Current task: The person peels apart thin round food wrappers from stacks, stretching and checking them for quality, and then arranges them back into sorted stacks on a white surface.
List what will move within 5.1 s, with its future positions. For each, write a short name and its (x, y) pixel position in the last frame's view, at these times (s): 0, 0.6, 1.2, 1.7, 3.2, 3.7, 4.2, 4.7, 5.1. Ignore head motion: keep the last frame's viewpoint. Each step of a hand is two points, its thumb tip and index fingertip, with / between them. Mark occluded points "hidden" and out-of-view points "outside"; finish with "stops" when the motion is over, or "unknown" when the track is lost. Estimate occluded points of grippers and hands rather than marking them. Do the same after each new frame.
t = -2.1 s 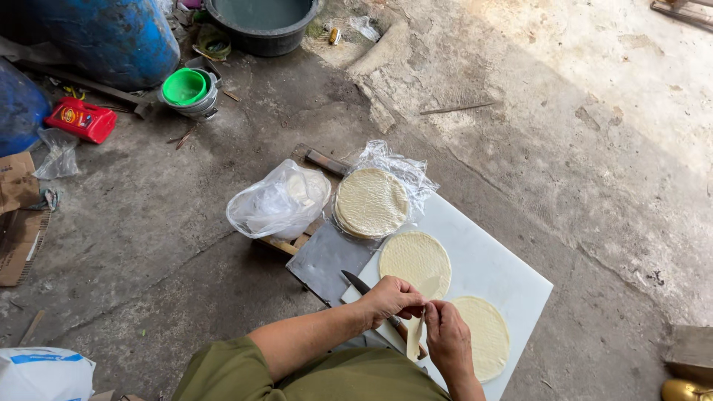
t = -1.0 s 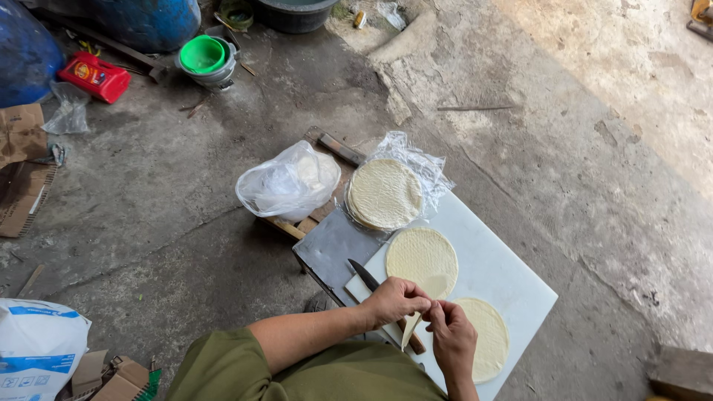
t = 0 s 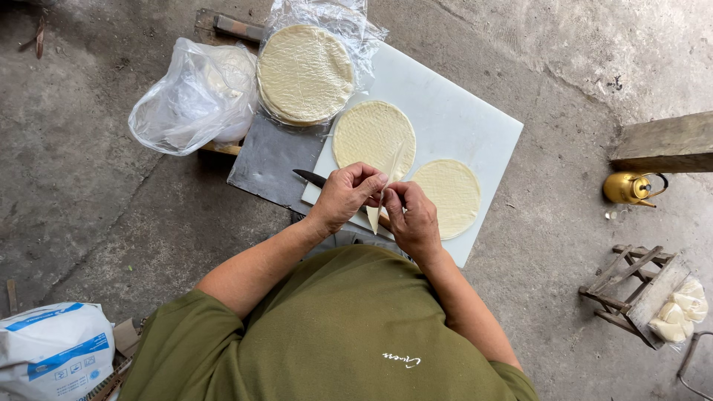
thin round pale wrapper: (384, 189) (403, 178) (449, 180) (453, 186) (449, 207) (412, 220) (455, 239) (539, 186) (525, 181)
thin round pale wrapper: (381, 192) (380, 181) (396, 181) (379, 180) (452, 187) (405, 211) (392, 225) (395, 160) (384, 153)
left hand: (382, 178)/(385, 180) (383, 170)/(382, 175) (383, 173)/(385, 171) (384, 162)/(387, 168) (462, 201)/(450, 171) (410, 173)/(415, 180) (410, 182)/(410, 184) (371, 139)/(371, 143) (347, 133)/(348, 137)
right hand: (387, 192)/(390, 190) (378, 202)/(381, 200) (409, 183)/(403, 179) (406, 190)/(401, 183) (449, 199)/(449, 197) (433, 201)/(434, 201) (420, 185)/(415, 180) (478, 188)/(470, 185) (483, 195)/(474, 192)

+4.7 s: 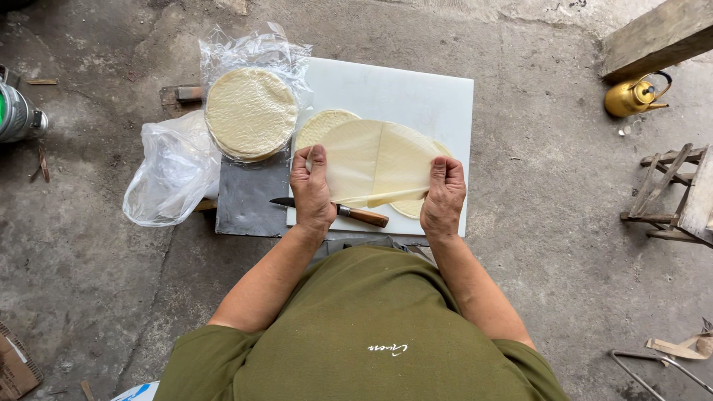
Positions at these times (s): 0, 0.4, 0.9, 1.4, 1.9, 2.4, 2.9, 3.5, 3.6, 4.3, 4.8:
thin round pale wrapper: (408, 164) (422, 156) (422, 177) (483, 189) (430, 174) (437, 179) (466, 174) (466, 174) (466, 174) hidden hidden
thin round pale wrapper: (350, 162) (345, 155) (340, 175) (299, 171) (279, 178) (296, 183) (381, 206) (429, 149) (420, 163) (411, 170) (424, 180)
left hand: (317, 150)/(322, 153) (300, 150)/(306, 153) (295, 152)/(300, 157) (272, 149)/(276, 149) (241, 157)/(246, 155) (263, 163)/(267, 163) (362, 178)/(369, 180) (405, 176)/(407, 172) (397, 190)/(400, 187) (381, 202)/(392, 199) (404, 149)/(400, 145)
right hand: (441, 160)/(434, 160) (455, 164)/(447, 164) (468, 169)/(458, 170) (512, 163)/(504, 167) (390, 203)/(393, 196) (388, 202)/(390, 199) (414, 200)/(393, 183) (438, 184)/(434, 177) (427, 195)/(423, 189) (428, 205)/(424, 196) (448, 165)/(451, 166)

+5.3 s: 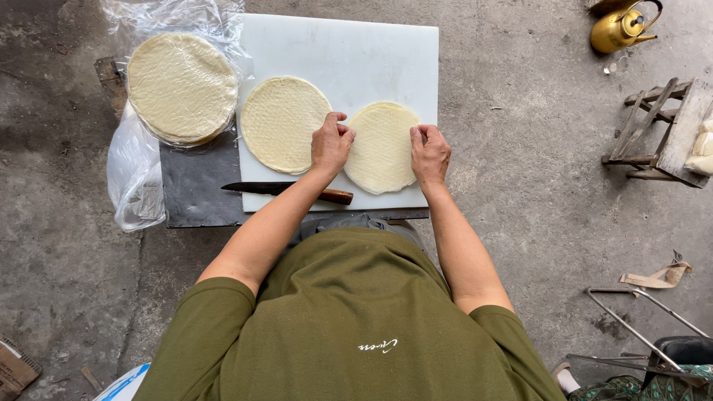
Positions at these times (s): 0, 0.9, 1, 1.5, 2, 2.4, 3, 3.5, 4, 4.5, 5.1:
small stack of round wrappers: (286, 124) (286, 124) (286, 124) (286, 124) (284, 129) (281, 132) (253, 146) (230, 166) (232, 163) (258, 153) (194, 177)
thin round pale wrapper: hidden hidden hidden hidden (305, 124) (307, 125) (303, 123) (288, 142) (321, 131) (365, 127) (367, 110)
thin round pale wrapper: hidden hidden hidden hidden hidden hidden (303, 123) (288, 142) (321, 131) (365, 127) (367, 110)
left hand: (352, 132)/(343, 117) (285, 147)/(254, 128) (288, 143)/(254, 121) (265, 130)/(257, 122) (280, 141)/(265, 125) (277, 132)/(273, 128) (266, 136)/(267, 136) (271, 131)/(270, 132) (248, 125)/(252, 121) (267, 123)/(263, 124) (271, 125)/(323, 135)
right hand: (414, 129)/(419, 132) (382, 154)/(387, 140) (380, 155)/(384, 142) (313, 153)/(317, 142) (277, 136)/(284, 133) (286, 129)/(289, 132) (311, 107)/(312, 115) (273, 141)/(284, 130) (334, 100)/(336, 104) (392, 99)/(394, 102) (354, 150)/(349, 145)

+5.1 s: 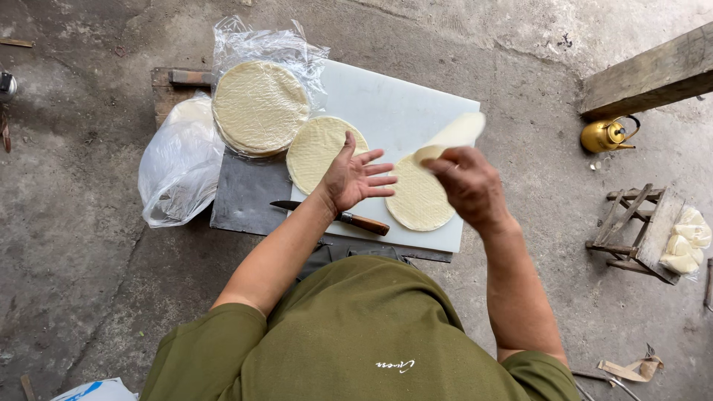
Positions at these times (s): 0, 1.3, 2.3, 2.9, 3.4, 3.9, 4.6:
thin round pale wrapper: (452, 137) (394, 155) (401, 166) (452, 190) (450, 190) (420, 178) (414, 177)
thin round pale wrapper: (452, 137) (394, 155) (401, 166) (452, 190) (450, 190) (420, 178) (414, 177)
left hand: (345, 137)/(379, 157) (338, 148)/(398, 146) (341, 151)/(395, 167) (362, 189)/(451, 178) (372, 204)/(452, 194) (355, 176)/(384, 224) (364, 174)/(412, 199)
right hand: (432, 167)/(428, 162) (362, 199)/(364, 185) (367, 195)/(367, 176) (385, 247)/(393, 222) (386, 253)/(401, 233) (386, 209)/(378, 201) (386, 203)/(382, 199)

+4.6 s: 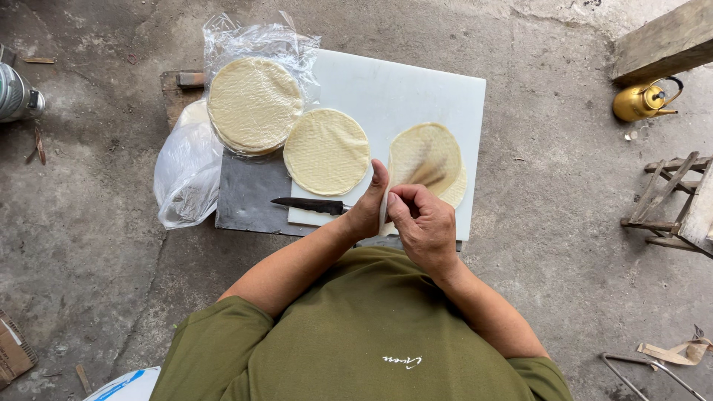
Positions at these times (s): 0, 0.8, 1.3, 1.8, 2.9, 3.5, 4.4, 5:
thin round pale wrapper: (423, 169) (410, 178) (427, 173) (426, 175) (427, 183) (417, 184) (415, 191) hidden
thin round pale wrapper: (423, 169) (388, 176) (392, 173) (382, 171) (320, 159) (319, 168) (447, 176) (420, 186)
left hand: (370, 168)/(426, 191) (366, 157)/(389, 154) (352, 156)/(371, 151) (352, 161)/(360, 160) (283, 146)/(287, 144) (288, 157)/(294, 159) (396, 169)/(401, 166) (378, 192)/(379, 192)
right hand: (392, 198)/(390, 194) (433, 174)/(425, 170) (431, 166)/(425, 155) (436, 164)/(430, 158) (414, 182)/(424, 171) (379, 199)/(386, 191) (456, 189)/(457, 180) (432, 206)/(426, 200)

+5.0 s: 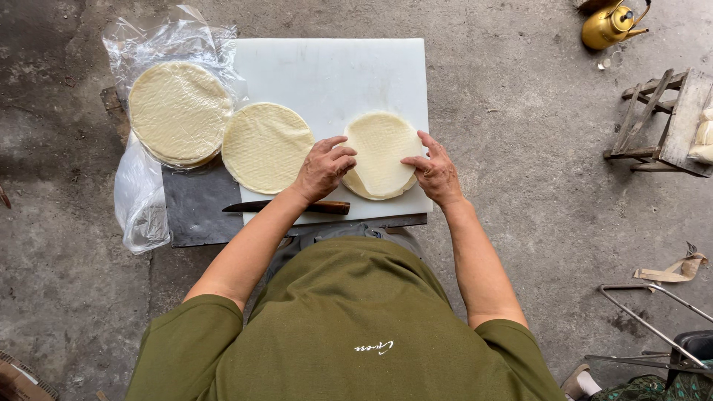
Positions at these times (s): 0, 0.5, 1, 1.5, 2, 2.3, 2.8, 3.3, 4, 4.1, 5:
small stack of round wrappers: (267, 147) (267, 147) (267, 147) (267, 147) (267, 147) (267, 147) (267, 153) (266, 165) (251, 169) (254, 167) (276, 150)
thin round pale wrapper: hidden hidden hidden hidden hidden hidden (285, 149) (292, 157) (284, 160) (288, 158) (363, 131)
left hand: (350, 165)/(351, 165) (346, 165)/(349, 165) (351, 142)/(349, 143) (346, 152)/(342, 154) (322, 149)/(308, 143) (259, 158)/(233, 155) (266, 151)/(265, 149) (280, 168)/(281, 152) (282, 169)/(275, 149) (288, 170)/(277, 149) (258, 151)/(256, 146)
right hand: (412, 168)/(404, 163) (414, 174)/(406, 167) (415, 142)/(421, 134) (415, 133)/(417, 130) (412, 138)/(423, 123) (401, 150)/(410, 138) (302, 192)/(295, 165) (290, 172)/(284, 167) (285, 184)/(286, 172) (287, 179)/(288, 161) (399, 108)/(399, 114)

